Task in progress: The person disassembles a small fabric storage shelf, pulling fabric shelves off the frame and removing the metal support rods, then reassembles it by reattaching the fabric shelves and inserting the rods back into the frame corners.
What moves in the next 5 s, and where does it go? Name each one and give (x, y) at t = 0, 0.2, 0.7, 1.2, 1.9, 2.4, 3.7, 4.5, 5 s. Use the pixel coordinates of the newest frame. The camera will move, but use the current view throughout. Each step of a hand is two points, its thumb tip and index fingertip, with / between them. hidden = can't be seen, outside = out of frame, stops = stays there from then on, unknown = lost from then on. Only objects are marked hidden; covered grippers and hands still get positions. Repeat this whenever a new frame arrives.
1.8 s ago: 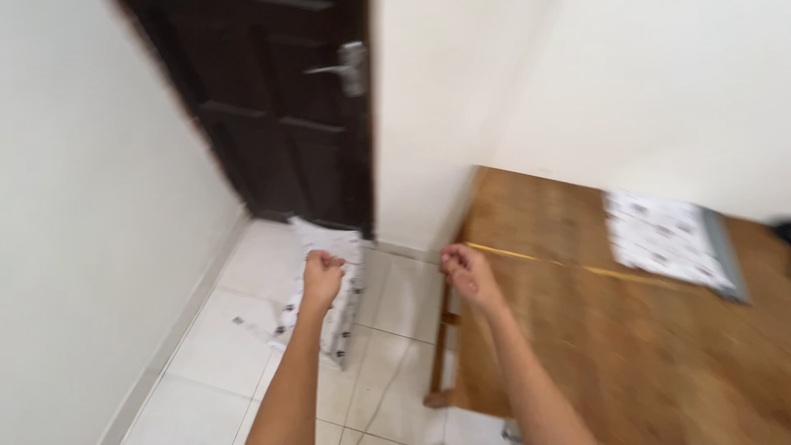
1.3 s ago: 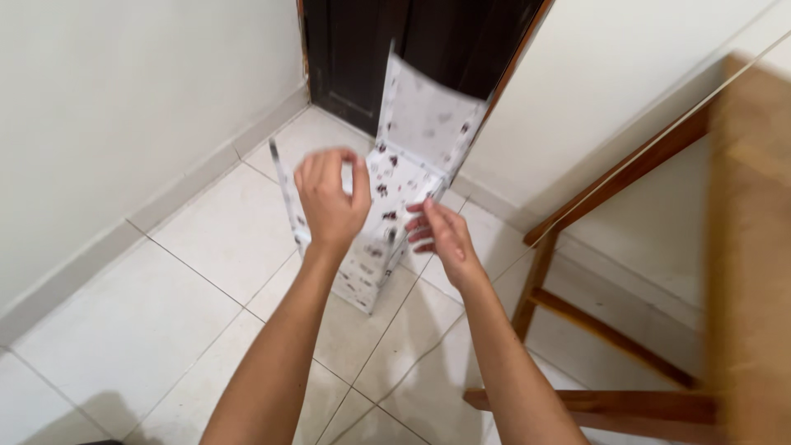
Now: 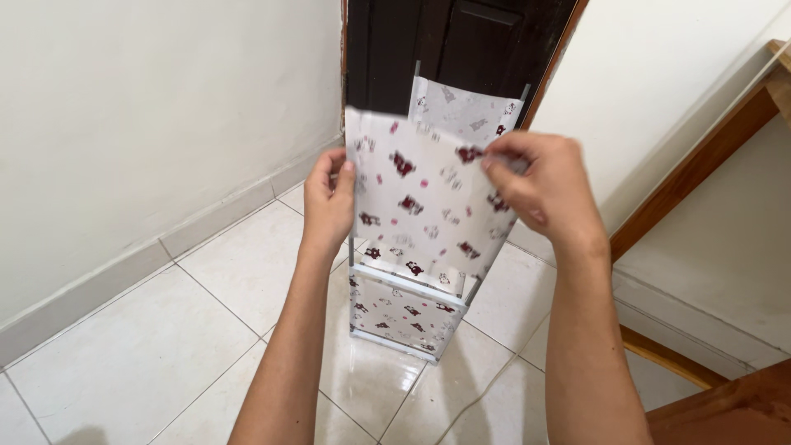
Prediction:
small fabric rack with metal rods: (408, 282) (408, 282) (412, 272) (398, 266) (378, 249) (351, 260) (351, 258) (352, 266) (352, 266)
white bear-print fabric panel: (426, 198) (438, 159) (475, 117) (615, 164) (638, 165) (349, 230) (352, 225) (360, 234) (360, 234)
white bear-print fabric panel: (465, 114) (465, 114) (465, 114) (465, 114) (465, 114) (465, 114) (448, 164) (442, 186) (451, 84)
left hand: (351, 162)/(355, 153) (359, 165)/(335, 123) (355, 234)/(362, 232) (360, 184)/(317, 162) (402, 284)/(396, 278) (309, 255)/(270, 284) (321, 267)/(322, 263) (470, 144)/(450, 154) outside/(485, 6)
right hand: (490, 169)/(486, 165) (531, 112)/(528, 103) (612, 80)/(611, 72) (729, 98)/(728, 90) (636, 130)/(628, 123) (421, 217)/(415, 217) (468, 188)/(468, 197) (520, 148)/(497, 171) (523, 143)/(501, 163)

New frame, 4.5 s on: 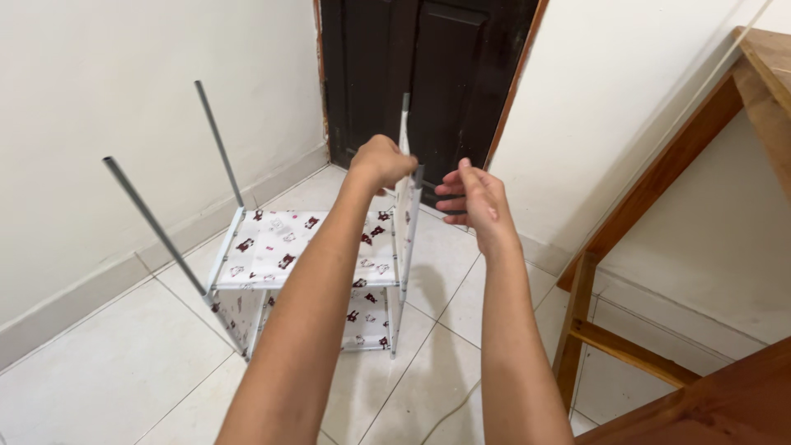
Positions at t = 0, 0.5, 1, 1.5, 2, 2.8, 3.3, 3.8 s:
white bear-print fabric panel: (303, 245) (303, 245) (303, 245) (303, 245) (303, 245) (307, 249) (304, 244) (299, 47)
white bear-print fabric panel: (407, 198) (418, 95) (429, 46) (272, 190) (287, 202) (297, 245) (288, 225) outside
left hand: (419, 156)/(402, 167) (414, 10)/(411, 20) outside (213, 180)/(188, 145) (257, 209)/(261, 184) (277, 264)/(265, 253) (248, 229)/(253, 234) (217, 43)/(221, 76)
right hand: (465, 158)/(446, 183) (465, 153)/(447, 174) (456, 96)/(479, 50) (350, 174)/(357, 155) (366, 198)/(366, 179) (363, 256)/(378, 240) (352, 232)/(354, 228) (378, 48)/(397, 79)

